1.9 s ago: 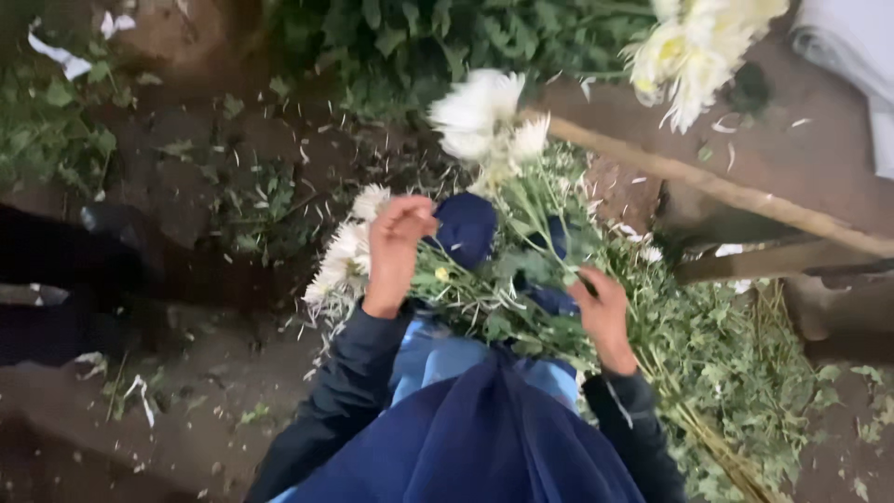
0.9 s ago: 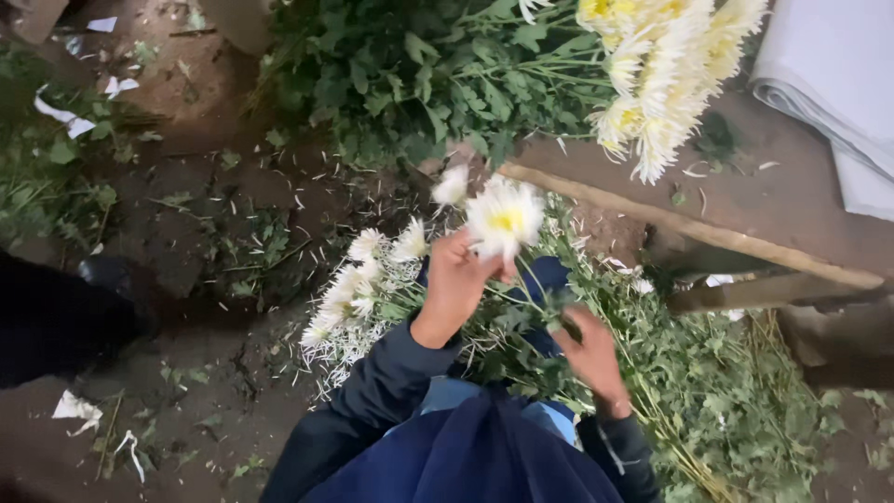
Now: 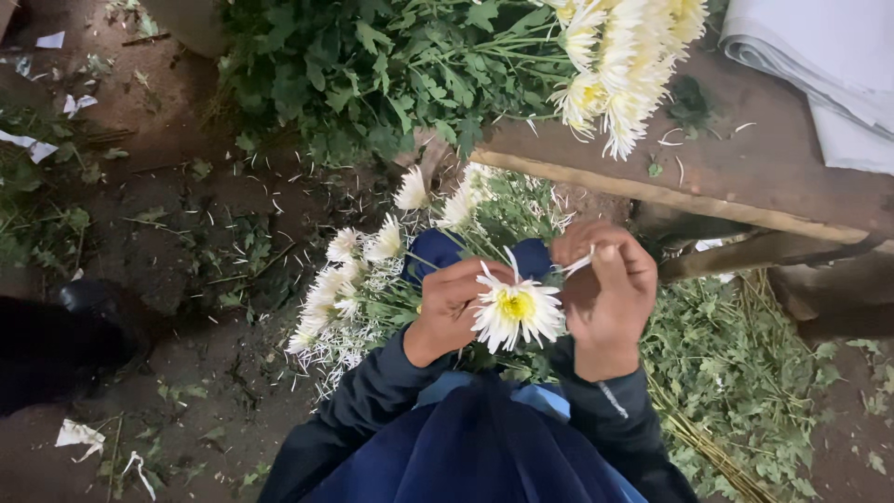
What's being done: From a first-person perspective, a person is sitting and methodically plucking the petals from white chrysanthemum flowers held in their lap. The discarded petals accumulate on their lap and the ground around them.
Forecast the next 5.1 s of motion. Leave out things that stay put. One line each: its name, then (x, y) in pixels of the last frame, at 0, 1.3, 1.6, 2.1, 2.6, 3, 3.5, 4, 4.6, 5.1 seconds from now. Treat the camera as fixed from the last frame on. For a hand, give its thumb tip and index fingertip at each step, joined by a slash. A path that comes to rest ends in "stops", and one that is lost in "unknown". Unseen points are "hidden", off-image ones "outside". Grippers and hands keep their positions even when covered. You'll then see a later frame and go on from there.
white chrysanthemum sprig: (511, 286) (506, 258) (504, 248) (506, 243) (513, 247) (516, 245) (520, 241) (500, 236) (507, 287) (508, 319)
left hand: (502, 297)/(507, 297) (491, 264)/(494, 267) (492, 253)/(492, 264) (492, 241)/(492, 260) (501, 241)/(493, 260) (498, 240)/(492, 257) (500, 243)/(495, 256) (496, 239)/(493, 254) (515, 286)/(509, 283) (499, 306)/(512, 299)
right hand: (601, 246)/(581, 252) (539, 303)/(519, 309) (529, 334)/(507, 329) (518, 302)/(516, 328) (516, 286)/(515, 322) (518, 274)/(513, 297) (518, 276)/(518, 288) (549, 285)/(531, 280) (590, 268)/(566, 255) (518, 297)/(507, 297)

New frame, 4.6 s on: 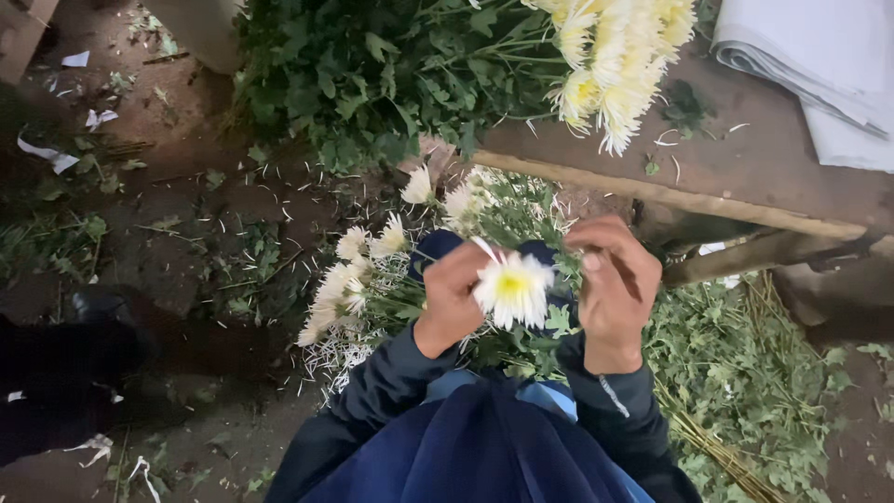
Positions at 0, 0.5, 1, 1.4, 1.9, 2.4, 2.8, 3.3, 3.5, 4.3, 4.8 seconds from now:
white chrysanthemum sprig: (510, 277) (510, 306) (457, 279) (488, 240) (519, 277) (514, 266) (520, 267) (524, 280) (473, 253) (491, 247) (511, 265)
left hand: (517, 276)/(512, 273) (502, 294)/(515, 288) (462, 295)/(470, 287) (495, 282)/(496, 264) (509, 274)/(518, 273) (515, 275)/(505, 279) (524, 282)/(517, 288) (531, 299)/(522, 297) (486, 269)/(480, 268) (507, 304)/(509, 320) (492, 256)/(500, 256)
right hand: (588, 254)/(565, 242) (520, 283)/(509, 282) (475, 258)/(472, 247) (518, 261)/(516, 254) (569, 273)/(552, 254) (571, 272)/(565, 263) (560, 274)/(558, 267) (449, 257)/(437, 244) (494, 231)/(488, 226) (517, 243)/(513, 235) (553, 249)/(549, 239)

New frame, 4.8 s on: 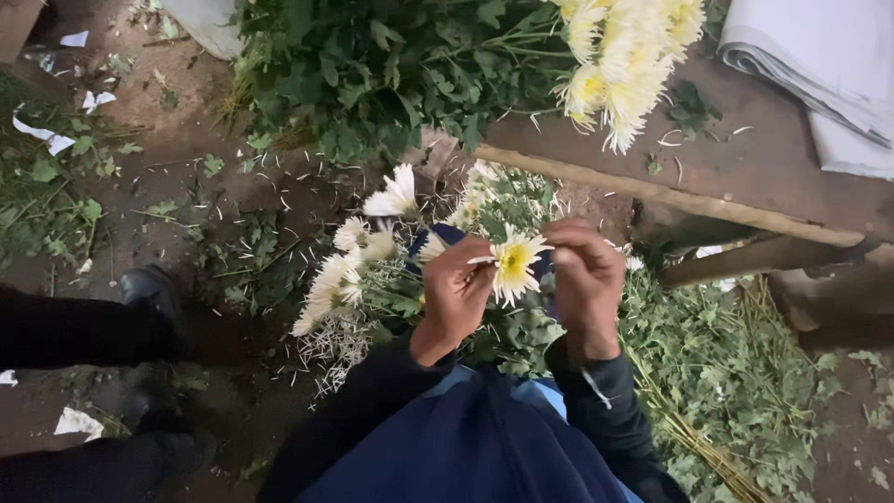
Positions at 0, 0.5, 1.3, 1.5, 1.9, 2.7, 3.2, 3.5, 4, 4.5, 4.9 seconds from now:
white chrysanthemum sprig: (510, 263) (514, 278) (523, 294) (526, 298) (530, 312) (517, 302) (501, 288) (497, 281) (496, 276) (499, 260) (505, 256)
left hand: (491, 253)/(499, 254) (495, 265)/(505, 261) (506, 282)/(519, 275) (505, 283)/(520, 278) (512, 291)/(527, 287) (511, 296)/(519, 296) (512, 304)/(514, 291) (513, 314)/(514, 291) (516, 301)/(512, 302) (518, 284)/(511, 285) (519, 283)/(509, 282)
right hand: (553, 248)/(549, 237) (584, 253)/(566, 242) (563, 267)/(557, 270) (589, 262)/(570, 258) (598, 258)/(580, 261) (540, 279)/(531, 273) (532, 280)/(526, 267) (538, 265)/(536, 262) (528, 272)/(523, 249) (531, 295)/(533, 281) (543, 271)/(539, 268)

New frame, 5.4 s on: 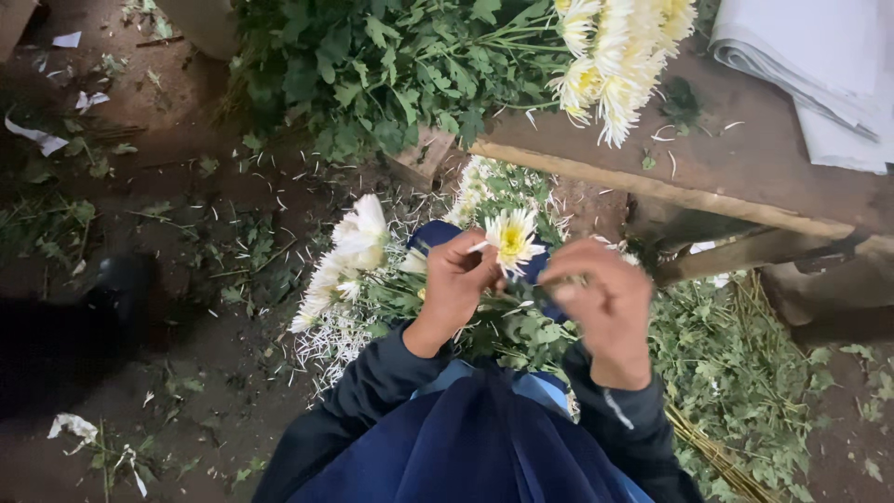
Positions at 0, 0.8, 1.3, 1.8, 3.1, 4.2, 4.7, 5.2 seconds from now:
white chrysanthemum sprig: (508, 243) (520, 237) (524, 238) (529, 243) (511, 245) (517, 257) (518, 264) (525, 271)
left hand: (505, 255)/(497, 265) (509, 247)/(505, 253) (509, 243)/(509, 243) (508, 244)/(508, 239) (545, 226)/(540, 225) (505, 254)/(519, 253) (498, 271)/(510, 252) (511, 281)/(520, 254)
right hand: (554, 290)/(543, 280) (553, 307)/(551, 306) (524, 289)/(523, 301) (549, 296)/(535, 303) (483, 316)/(476, 312) (566, 256)/(556, 245) (567, 260)/(556, 256) (577, 255)/(563, 260)

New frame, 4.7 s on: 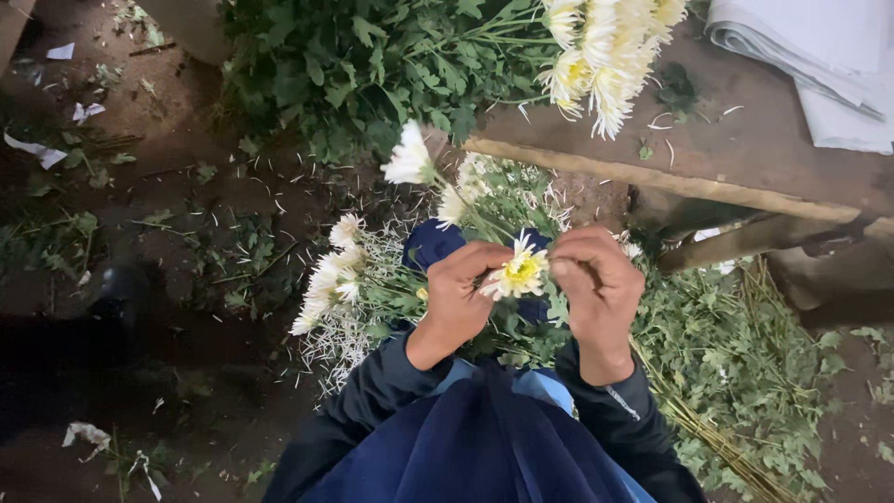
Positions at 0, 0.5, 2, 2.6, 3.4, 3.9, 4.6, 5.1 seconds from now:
white chrysanthemum sprig: (511, 260) (518, 266) (508, 254) (481, 235) hidden hidden hidden hidden
bunch of white chrysanthemum stems: (380, 284) (380, 284) (380, 284) (380, 284) (380, 284) (419, 242) (429, 251) (416, 241)
left hand: (490, 268)/(503, 248) (504, 277)/(513, 249) (501, 241)/(504, 244) (484, 230)/(477, 236) (343, 259)/(318, 245) (471, 314)/(477, 305) (502, 332)/(511, 305) (516, 286)/(526, 255)
right hand: (557, 255)/(546, 251) (566, 249)/(552, 255) (496, 286)/(519, 317) (488, 321)/(513, 334) (506, 273)/(500, 269) (508, 282)/(508, 273) (509, 283)/(507, 273) (483, 352)/(498, 351)

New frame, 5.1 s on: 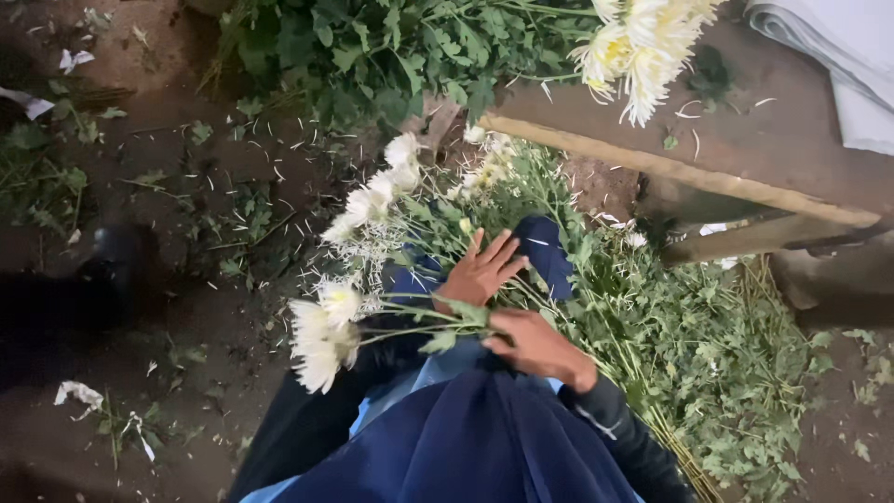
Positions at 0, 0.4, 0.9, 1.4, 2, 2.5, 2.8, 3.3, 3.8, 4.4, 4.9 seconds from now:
bunch of white chrysanthemum stems: (426, 231) (379, 334) (376, 255) (396, 250) stops
white chrysanthemum sprig: (412, 328) (540, 195) (504, 207) (499, 237) (513, 248) (516, 253) (513, 250) (510, 240) (509, 230) stops
left hand: (521, 277)/(535, 246) (480, 347)/(473, 329) (492, 273)/(495, 257) (480, 255)/(506, 249) (510, 266)/(520, 277) (507, 271)/(522, 281) (499, 261)/(514, 259) (502, 250)/(512, 248) (502, 236)/(511, 239) stops
right hand: (485, 344)/(501, 343) (585, 279)/(575, 284) (564, 283)/(554, 284) (551, 262)/(560, 241) (609, 249)/(585, 245) (606, 223)/(584, 235) (565, 270)/(562, 259) (539, 308)/(536, 288) (520, 312)/(511, 299) (515, 282)/(516, 299) (510, 278)/(519, 303)

